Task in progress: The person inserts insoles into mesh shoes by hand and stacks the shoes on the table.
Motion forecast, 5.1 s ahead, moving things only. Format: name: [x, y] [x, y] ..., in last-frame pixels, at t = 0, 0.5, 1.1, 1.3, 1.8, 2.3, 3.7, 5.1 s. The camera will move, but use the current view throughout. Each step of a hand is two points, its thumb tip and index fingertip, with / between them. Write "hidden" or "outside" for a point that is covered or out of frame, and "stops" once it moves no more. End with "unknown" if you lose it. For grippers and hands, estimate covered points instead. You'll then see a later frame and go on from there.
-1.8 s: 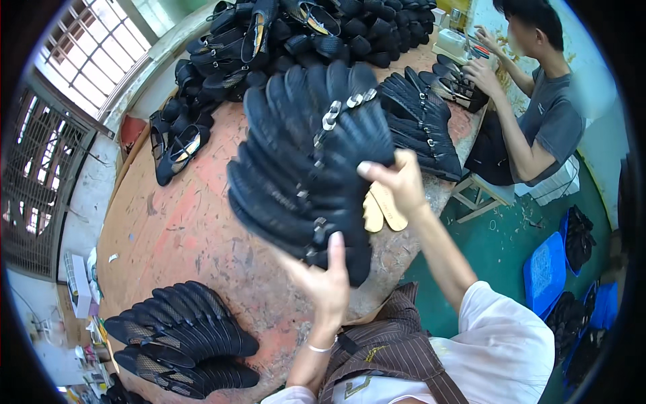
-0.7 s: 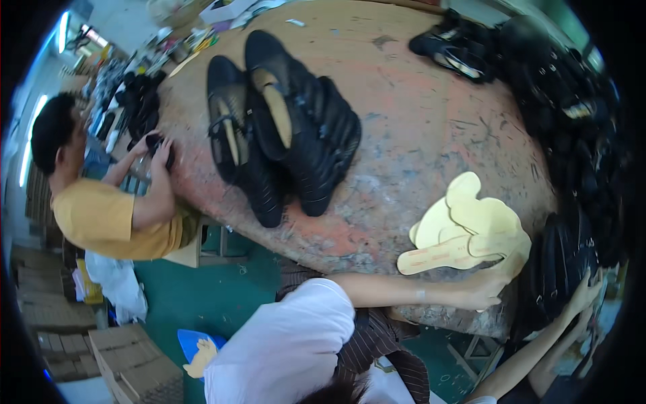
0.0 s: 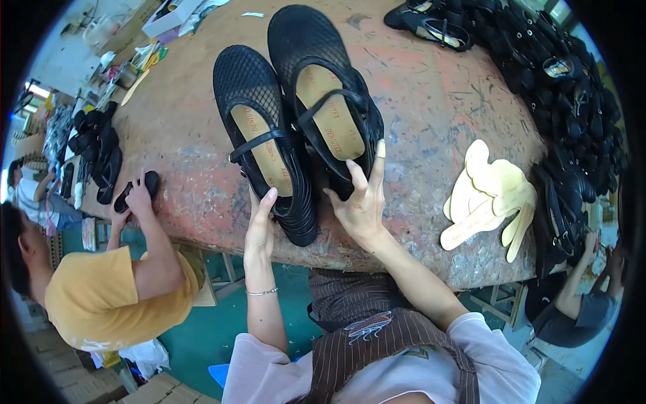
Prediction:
nested stack of black mesh shoes: [328, 101] [388, 96] [518, 148] [522, 149] [544, 159] [544, 159] hidden hidden
nested stack of black mesh shoes: [264, 146] [273, 142] [299, 141] [320, 134] [348, 158] [547, 146] [533, 170] [526, 144]
left hand: [267, 188]/[270, 177] [269, 180]/[266, 169] [298, 175]/[272, 156] [326, 179]/[274, 159] [309, 189]/[298, 181] [526, 165]/[501, 128] [296, 335]/[286, 334] [295, 193]/[284, 188]
right hand: [331, 189]/[345, 160] [377, 166]/[421, 129] [519, 164]/[525, 168] [520, 169]/[538, 173] [358, 180]/[372, 162] [558, 154]/[568, 150] [565, 180]/[576, 183] [555, 143]/[560, 131]

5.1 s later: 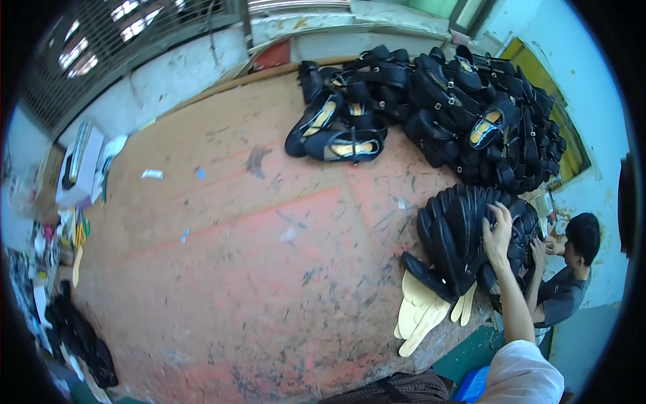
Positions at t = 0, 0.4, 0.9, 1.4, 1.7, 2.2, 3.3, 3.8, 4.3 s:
bunch of loose black mesh shoes: [343, 116] [343, 116] [344, 138] [361, 203] [360, 259] stops
black mesh shoe: [310, 81] [310, 81] [311, 78] [342, 90] [342, 90] [328, 93] hidden hidden hidden
small bunch of black mesh shoes: hidden hidden hidden [388, 89] [388, 89] [372, 99] [333, 214] [333, 214] hidden
black mesh shoe: hidden hidden hidden hidden hidden hidden [363, 92] [328, 215] hidden
black mesh shoe: hidden hidden hidden hidden hidden hidden [379, 116] [370, 141] [376, 199]
left hand: [269, 346]/[258, 341] [298, 125]/[281, 122] [327, 94]/[322, 76] [356, 238]/[369, 212] [335, 275]/[328, 256] [341, 123]/[333, 99] [338, 112]/[347, 95] [318, 251]/[320, 240] [399, 110]/[377, 108]
right hand: [488, 221]/[493, 206] [372, 61]/[382, 46] [379, 60]/[384, 55] [388, 197]/[381, 184] [384, 162]/[380, 152] [372, 122]/[372, 89] [378, 130]/[382, 123] [369, 168]/[368, 162] [449, 153]/[457, 111]

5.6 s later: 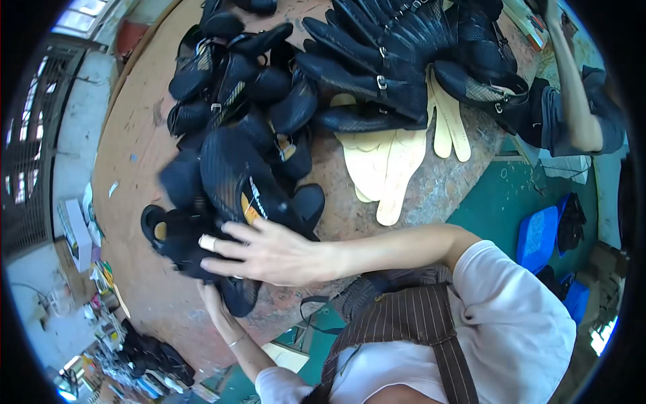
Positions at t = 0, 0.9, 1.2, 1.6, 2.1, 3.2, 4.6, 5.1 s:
bunch of black buckled mesh shoes: [227, 207] [215, 247] stops
black mesh shoe: hidden [267, 315] [278, 288] [255, 304] stops
black mesh shoe: hidden [152, 226] [152, 226] [152, 226] [137, 225] [336, 268] [326, 279] [330, 278]
pale yellow insole: hidden [385, 150] [389, 141] [403, 138] [421, 201] [351, 261] [337, 264] [340, 267]
left hand: [212, 271]/[204, 258] [263, 319]/[253, 313] [288, 290]/[274, 286] [201, 286]/[185, 277] [152, 226]/[143, 233] [337, 286]/[304, 271] [344, 281]/[339, 273] [351, 275]/[346, 256]
right hand: [248, 267]/[212, 258] [388, 138]/[391, 127] [395, 131]/[392, 129] [409, 132]/[399, 129] [437, 188]/[431, 200] [376, 254]/[359, 256] [354, 269]/[345, 261] [369, 234]/[360, 213]

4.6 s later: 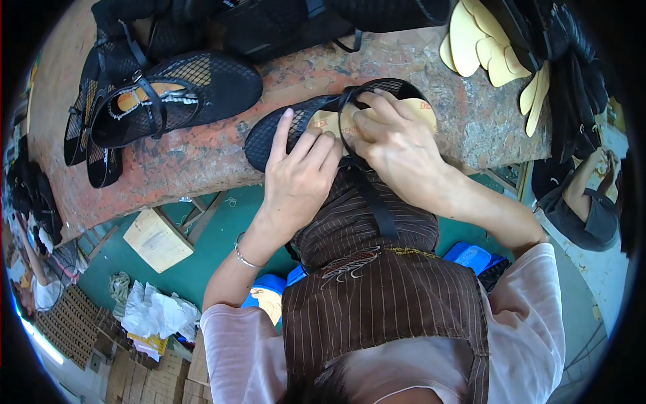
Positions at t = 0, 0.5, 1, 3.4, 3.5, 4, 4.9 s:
black mesh shoe: [333, 126] [349, 127] [346, 126] [174, 142] stops
pale yellow insole: [358, 121] [369, 124] [375, 121] hidden hidden [180, 136] [180, 136]
pale yellow insole: hidden hidden hidden [545, 110] [547, 111] [506, 139] [444, 125]
black mesh shoe: outside outside outside outside outside [404, 73] [432, 113]
left hand: [331, 164]/[335, 145] [341, 164]/[370, 124] [352, 158]/[358, 111] [373, 53]/outside [398, 44]/[458, 8] [467, 145]/[473, 133] [365, 135]/[379, 60]
right hand: [366, 151]/[359, 132] [419, 120]/[429, 87] [412, 116]/[416, 89] [558, 150]/[537, 134] [558, 152]/[537, 136] [530, 199]/[541, 168] [457, 154]/[451, 130]

